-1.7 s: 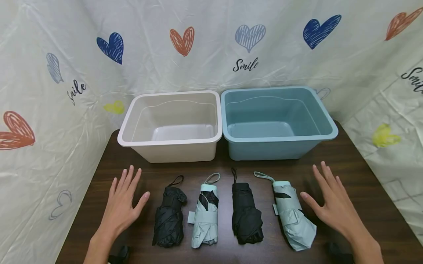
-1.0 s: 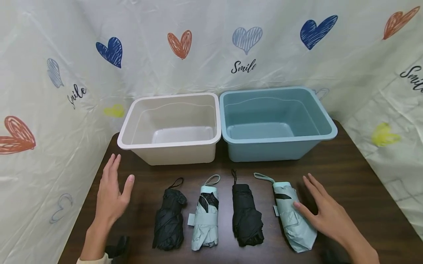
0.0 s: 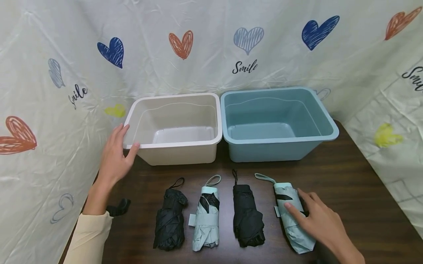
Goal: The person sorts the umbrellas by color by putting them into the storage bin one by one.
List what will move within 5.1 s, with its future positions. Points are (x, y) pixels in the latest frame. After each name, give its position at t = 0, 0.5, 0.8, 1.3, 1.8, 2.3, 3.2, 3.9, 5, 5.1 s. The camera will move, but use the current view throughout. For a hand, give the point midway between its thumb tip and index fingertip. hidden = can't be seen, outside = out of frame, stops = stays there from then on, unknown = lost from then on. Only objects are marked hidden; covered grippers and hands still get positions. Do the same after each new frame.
light blue folded umbrella: (293, 217) (293, 217) (292, 217) (292, 218) (292, 217) (294, 217) (296, 206) (304, 187) (306, 157) (305, 153)
right hand: (299, 196) (296, 195) (296, 196) (295, 199) (296, 202) (299, 201) (299, 191) (305, 173) (308, 146) (308, 142)

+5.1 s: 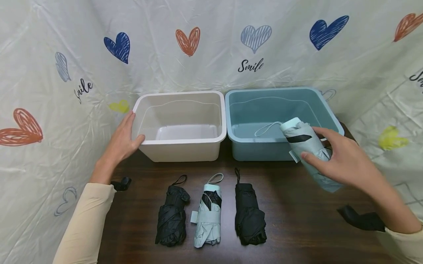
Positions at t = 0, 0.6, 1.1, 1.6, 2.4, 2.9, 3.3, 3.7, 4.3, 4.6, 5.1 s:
light blue folded umbrella: (311, 153) (305, 124) (294, 110) (281, 110) (261, 135) stops
right hand: (314, 142) (307, 117) (296, 104) (284, 107) (278, 115) (281, 122) (275, 134) (274, 147) (261, 176) (253, 187) (252, 193)

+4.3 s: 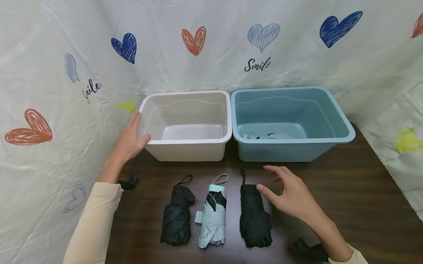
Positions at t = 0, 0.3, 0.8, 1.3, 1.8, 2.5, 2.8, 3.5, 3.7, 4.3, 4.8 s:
black folded umbrella: (254, 216) (254, 216) (254, 216) (255, 216) (253, 217) (252, 216) (253, 216) (256, 215) (257, 213) (260, 204) (259, 201)
right hand: (267, 178) (258, 188) (258, 194) (257, 196) (255, 199) (255, 204) (257, 204) (259, 204) (260, 202) (263, 193) (261, 189)

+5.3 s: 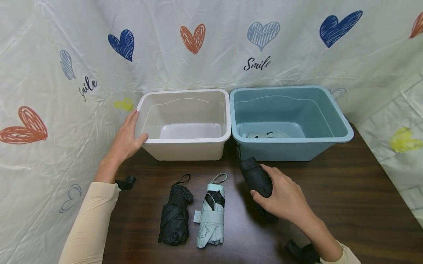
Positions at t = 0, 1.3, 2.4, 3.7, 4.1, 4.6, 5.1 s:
black folded umbrella: (261, 188) (260, 150) (236, 110) (195, 107) (196, 134) stops
right hand: (262, 178) (263, 143) (235, 103) (193, 107) (193, 108) (224, 103) (249, 107)

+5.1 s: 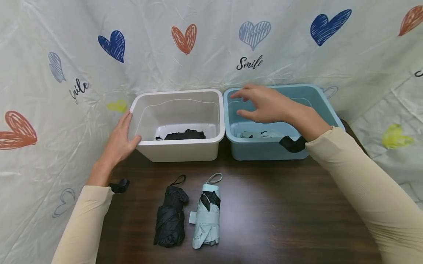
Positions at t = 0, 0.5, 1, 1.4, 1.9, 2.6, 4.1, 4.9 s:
right hand: (241, 106) (263, 107) (303, 108) (318, 114) (323, 117) (326, 117) (330, 116) (330, 116)

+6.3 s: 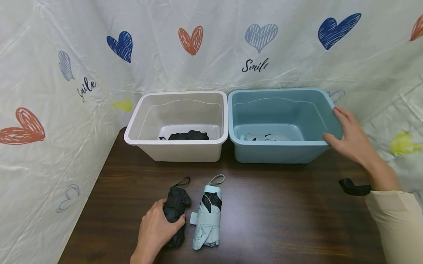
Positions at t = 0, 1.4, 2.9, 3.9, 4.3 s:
black folded umbrella: (174, 216) (170, 208) (158, 162) (169, 130) (173, 121)
left hand: (180, 208) (178, 199) (165, 153) (178, 125) (183, 115)

